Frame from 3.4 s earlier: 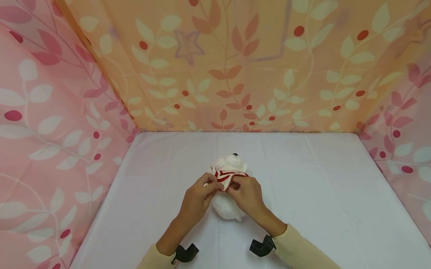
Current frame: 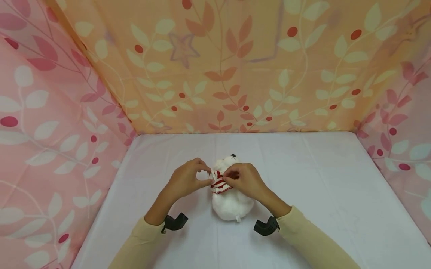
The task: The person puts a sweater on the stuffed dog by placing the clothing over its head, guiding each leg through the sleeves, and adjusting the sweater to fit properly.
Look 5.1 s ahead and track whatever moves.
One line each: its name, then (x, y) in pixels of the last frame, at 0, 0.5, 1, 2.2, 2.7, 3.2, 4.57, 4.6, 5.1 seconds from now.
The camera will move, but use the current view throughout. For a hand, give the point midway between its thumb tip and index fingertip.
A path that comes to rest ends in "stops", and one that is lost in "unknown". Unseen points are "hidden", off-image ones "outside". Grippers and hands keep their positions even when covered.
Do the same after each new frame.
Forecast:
white stuffed dog: (230, 192) (230, 192) (229, 192) (227, 191) (226, 191) (227, 192) (220, 190) stops
right hand: (222, 180) (220, 183) (220, 182) (230, 185) (235, 185) (230, 185) (232, 175) (233, 174) (224, 197)

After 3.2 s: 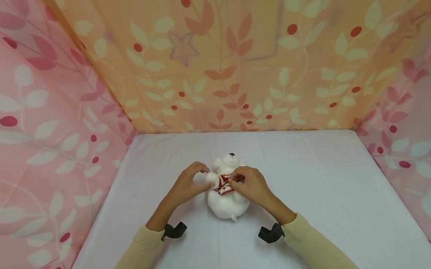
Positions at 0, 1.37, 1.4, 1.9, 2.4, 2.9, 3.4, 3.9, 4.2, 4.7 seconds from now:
white stuffed dog: (227, 191) (221, 189) (220, 188) (218, 189) stops
red and white striped sweater: (225, 183) (224, 178) (223, 178) (223, 177) (219, 177) (221, 179) (221, 178) (220, 175) (220, 174) (219, 178)
left hand: (211, 181) (216, 184) (215, 184) (214, 184) (213, 183) (212, 187) (209, 189) (215, 181) (218, 177) (219, 183)
right hand: (230, 183) (232, 173) (233, 173) (224, 196) (217, 188) (225, 181) (233, 178) (226, 178) (225, 175) (225, 182)

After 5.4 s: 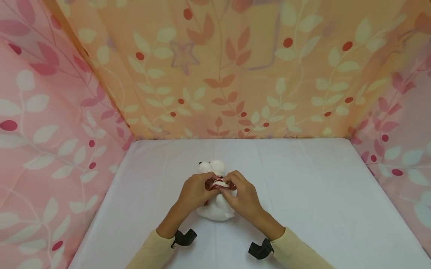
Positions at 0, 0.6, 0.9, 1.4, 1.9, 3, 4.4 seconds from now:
right hand: (221, 187) (227, 183) (230, 181) (231, 182) (226, 183) (232, 175) (226, 186)

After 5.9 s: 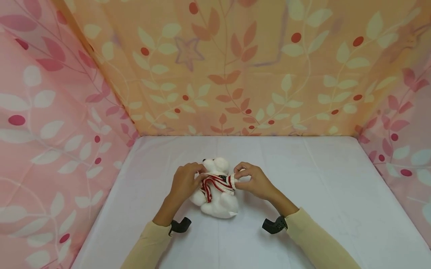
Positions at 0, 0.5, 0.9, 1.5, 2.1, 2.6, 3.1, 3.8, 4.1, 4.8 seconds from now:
white stuffed dog: (218, 191) (218, 192) (222, 192) (222, 192) (223, 192) (224, 190) (224, 189) (224, 190) (225, 189) (227, 188)
red and white striped sweater: (217, 183) (217, 184) (224, 183) (224, 183) (225, 180) (224, 183) (222, 183) (223, 181) stops
left hand: (206, 177) (205, 176) (224, 188) (227, 188) (225, 188) (217, 196) (212, 195) (224, 197) (222, 198) (218, 172)
right hand: (233, 185) (236, 183) (235, 183) (233, 185) (235, 183) (238, 180) (240, 178) (233, 185) (236, 180) (239, 177)

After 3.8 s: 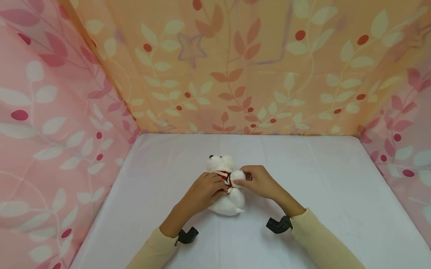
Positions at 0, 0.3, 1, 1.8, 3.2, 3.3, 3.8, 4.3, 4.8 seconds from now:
left hand: (226, 195) (224, 196) (220, 170) (217, 168) (217, 193) (219, 193) (211, 193) (200, 194) (209, 195)
right hand: (235, 183) (238, 179) (241, 176) (244, 176) (246, 192) (244, 192) (250, 193) (258, 194) (251, 197)

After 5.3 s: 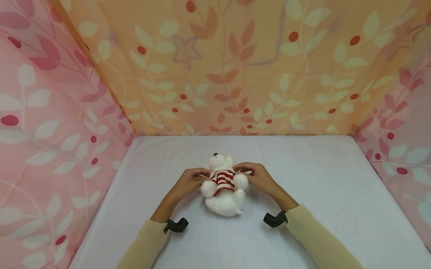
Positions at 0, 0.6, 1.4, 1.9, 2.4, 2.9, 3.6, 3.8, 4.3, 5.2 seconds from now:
white stuffed dog: (224, 187) (224, 185) (218, 188) (217, 189) (224, 165) (235, 172) (234, 179) stops
red and white striped sweater: (223, 180) (223, 179) (216, 181) (215, 182) (223, 179) (234, 190) (229, 178) (228, 174) (225, 166) (233, 165)
left hand: (209, 178) (209, 173) (205, 174) (209, 182) (216, 166) (227, 171) (219, 180) (219, 179) (220, 179) (222, 186)
right hand: (236, 173) (234, 171) (235, 173) (230, 184) (233, 166) (246, 170) (249, 179) (249, 170) (241, 171) (246, 186)

